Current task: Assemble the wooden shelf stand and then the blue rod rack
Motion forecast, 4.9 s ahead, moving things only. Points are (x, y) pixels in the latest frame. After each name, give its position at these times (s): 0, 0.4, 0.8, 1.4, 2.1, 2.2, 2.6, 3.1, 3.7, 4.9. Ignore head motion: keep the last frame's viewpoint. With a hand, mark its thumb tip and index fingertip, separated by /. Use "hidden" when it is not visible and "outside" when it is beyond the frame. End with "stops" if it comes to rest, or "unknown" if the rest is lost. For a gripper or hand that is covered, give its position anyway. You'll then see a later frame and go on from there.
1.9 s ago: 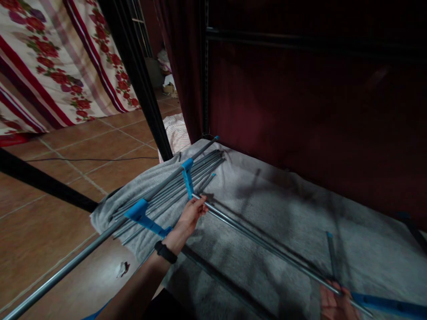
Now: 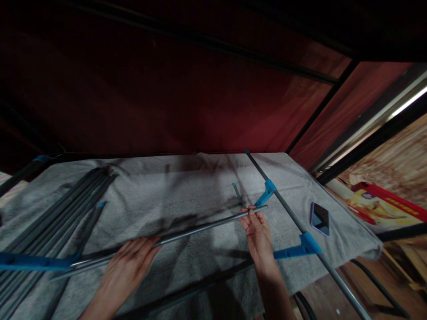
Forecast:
gray metal rod: (170, 239) (167, 240) (171, 235) (170, 232) (158, 228) (158, 228) (156, 229) (155, 230) (151, 238) (154, 239)
left hand: (158, 253)/(160, 243) (155, 255)/(157, 246) (157, 253)/(159, 242) (154, 252)/(159, 240) (140, 247)/(147, 229) (137, 247)/(147, 229) (136, 248)/(149, 229) (139, 248)/(151, 231) (141, 253)/(153, 238) (151, 249)/(158, 239)
right hand: (252, 212)/(252, 210) (246, 208)/(246, 207) (249, 201)/(248, 200) (253, 198)/(251, 197) (254, 198)/(253, 197) (254, 200)/(254, 199) (273, 208)/(279, 199) (265, 203)/(268, 192) (258, 207)/(259, 198) (255, 216)/(256, 205)

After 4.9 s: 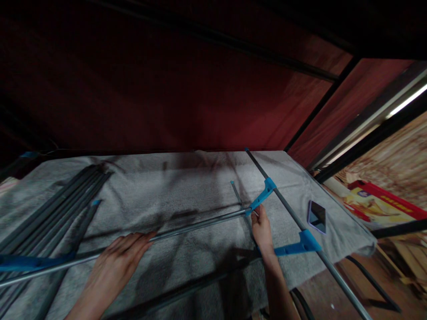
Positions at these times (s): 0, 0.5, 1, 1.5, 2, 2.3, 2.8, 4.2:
gray metal rod: (150, 238) (150, 238) (150, 237) (151, 236) (170, 235) (175, 234) (176, 235) (177, 226)
rod rack frame with blue brackets: (191, 284) (191, 284) (191, 284) (191, 284) (191, 284) (191, 284) (191, 284) (150, 314)
left hand: (147, 249)/(155, 238) (148, 247)/(155, 235) (148, 245)/(155, 234) (152, 241)/(157, 232) (152, 244)/(158, 236) (151, 247)/(158, 234) (26, 284)/outside (42, 254)/(33, 259)

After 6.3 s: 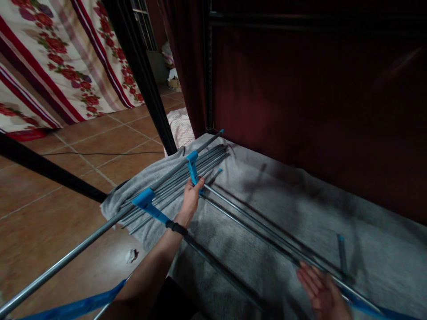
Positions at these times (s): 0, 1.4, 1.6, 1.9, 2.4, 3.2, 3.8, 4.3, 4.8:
gray metal rod: (274, 233) (261, 233) (259, 230) (259, 230) (259, 231) (262, 233) (262, 235) (265, 238) (260, 230)
rod rack frame with blue brackets: (227, 276) (213, 263) (212, 263) (212, 263) (211, 262) (211, 261) (211, 263) (212, 263) (218, 266)
left hand: (204, 180)/(201, 183) (204, 188)/(203, 188) (204, 189)/(202, 190) (204, 190)/(203, 190) (203, 189)/(202, 191) (207, 188)/(203, 188) (206, 189)/(203, 187) (206, 189)/(203, 188) (205, 192)/(204, 189)
right hand: (321, 274)/(308, 270) (203, 189)/(201, 186) (195, 189)/(200, 186) stops

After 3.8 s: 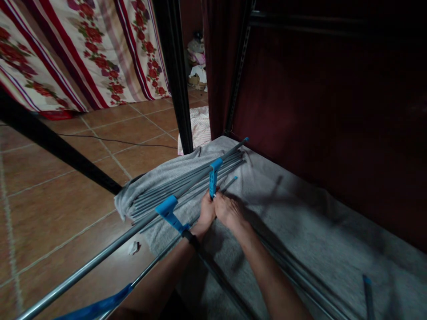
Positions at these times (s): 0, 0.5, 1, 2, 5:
gray metal rod: (282, 262) (284, 266) (279, 257) (289, 260) (300, 277)
rod rack frame with blue brackets: (220, 280) (221, 280) (226, 285) (258, 316) (249, 306)
left hand: (222, 197)/(219, 195) (222, 197)/(218, 196) (219, 199)/(219, 197) (236, 223)/(240, 213) (218, 201)/(217, 198)
right hand: (216, 199)/(215, 201) (216, 200)/(215, 200) (260, 244)/(258, 234) (351, 318)/(343, 309) outside

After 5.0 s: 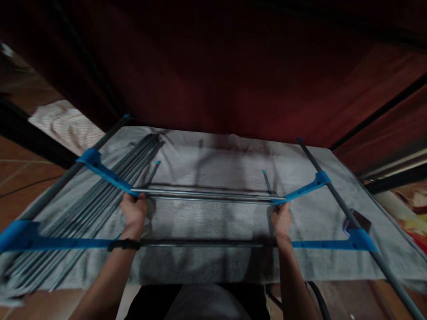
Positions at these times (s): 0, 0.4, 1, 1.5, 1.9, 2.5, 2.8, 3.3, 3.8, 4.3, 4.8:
gray metal rod: hidden hidden hidden hidden hidden hidden hidden hidden (120, 193) (132, 185) (224, 163)
rod rack frame with blue brackets: (208, 243) (212, 245) (211, 246) (200, 248) (200, 249) (199, 248) (201, 244) stops
left hand: (145, 195)/(141, 193) (141, 201)/(138, 193) (139, 195)/(132, 189) (138, 183)/(138, 186) (138, 184)/(139, 188) (139, 196)/(135, 189) (132, 205)/(132, 193) (123, 199)/(126, 195) (124, 199)/(125, 190) (122, 197)/(124, 186) (132, 208)/(125, 198)
right hand: (276, 210)/(279, 201) (274, 211)/(278, 204) (278, 214)/(283, 203) (204, 202)/(203, 197) (200, 200)/(204, 200) (206, 213)/(201, 203) (216, 226)/(211, 219) (217, 223)/(211, 217) (194, 182)/(190, 178) (171, 160)/(173, 162) (255, 164)/(253, 164)

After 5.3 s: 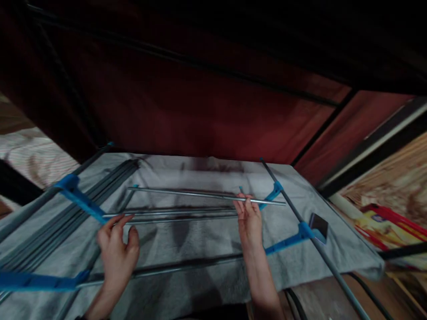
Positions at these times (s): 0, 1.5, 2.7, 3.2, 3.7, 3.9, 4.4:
gray metal rod: (207, 196) (186, 205) (204, 195) (200, 196) (210, 194) stops
rod rack frame with blue brackets: (183, 267) (183, 267) (183, 267) (183, 267) (183, 267) (174, 272) (174, 271)
left hand: (136, 228)/(135, 217) (158, 212)/(164, 202) (149, 199)/(161, 192) (149, 199)/(161, 189) (78, 205)/(68, 174) (62, 201)/(59, 183) (73, 199)/(73, 189)

